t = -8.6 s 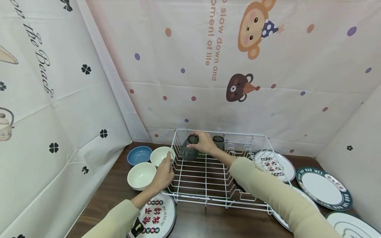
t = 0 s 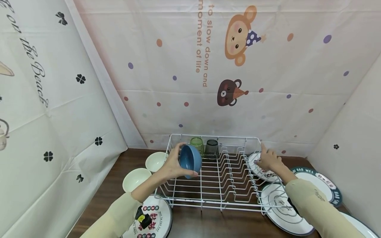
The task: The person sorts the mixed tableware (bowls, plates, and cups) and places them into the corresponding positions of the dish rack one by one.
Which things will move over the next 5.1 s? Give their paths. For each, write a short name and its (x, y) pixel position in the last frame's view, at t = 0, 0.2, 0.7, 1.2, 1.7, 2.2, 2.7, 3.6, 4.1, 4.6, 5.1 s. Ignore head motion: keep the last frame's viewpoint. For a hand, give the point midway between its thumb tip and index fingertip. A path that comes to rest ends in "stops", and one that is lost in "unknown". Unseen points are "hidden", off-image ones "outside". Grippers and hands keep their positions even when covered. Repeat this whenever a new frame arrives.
blue bowl: (190, 161) (191, 159) (198, 162) (203, 166) (206, 165) (219, 155) (225, 151) (206, 157) (207, 166) (206, 169) (206, 169)
left hand: (192, 158) (192, 158) (199, 160) (203, 164) (206, 162) (185, 152) (166, 161) stops

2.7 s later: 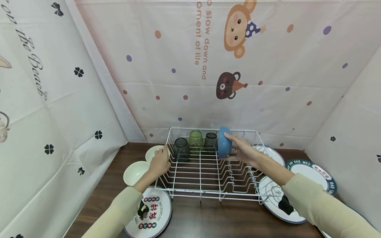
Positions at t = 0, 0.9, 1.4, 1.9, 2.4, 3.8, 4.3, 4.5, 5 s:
blue bowl: (224, 143) (205, 150) (206, 158) stops
left hand: (166, 154) (165, 153) (166, 153) (166, 153) (166, 153) (166, 153) (166, 154) (166, 153) (163, 145)
right hand: (228, 134) (202, 147) (202, 156) (200, 159) (201, 159) (244, 139) (267, 158) unknown

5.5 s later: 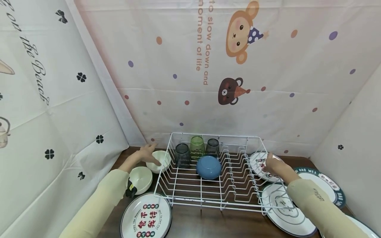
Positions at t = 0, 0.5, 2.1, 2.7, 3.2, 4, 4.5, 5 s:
cream white bowl: (159, 161) (160, 162) (150, 144) (158, 143) (175, 149) (191, 157) (196, 162) (202, 163)
left hand: (158, 154) (163, 161) (155, 142) (163, 144) (180, 152) (197, 163) (201, 165) (207, 164)

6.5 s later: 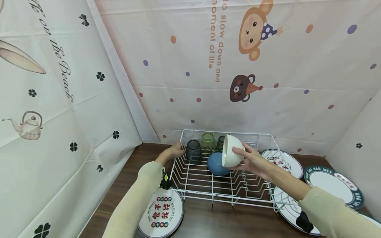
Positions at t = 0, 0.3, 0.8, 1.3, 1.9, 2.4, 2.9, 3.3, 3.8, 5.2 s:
cream white bowl: (233, 151) (232, 152) (224, 155) (206, 159) (197, 171) (196, 173) stops
right hand: (237, 144) (236, 144) (225, 146) (204, 154) (192, 171) (191, 175) (192, 176) (192, 175) (192, 176) (213, 151)

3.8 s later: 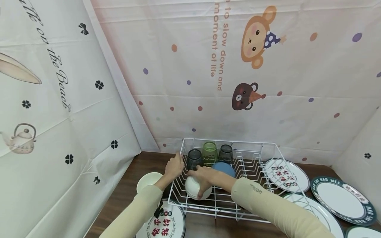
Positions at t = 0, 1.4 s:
right hand: (193, 188) (215, 161)

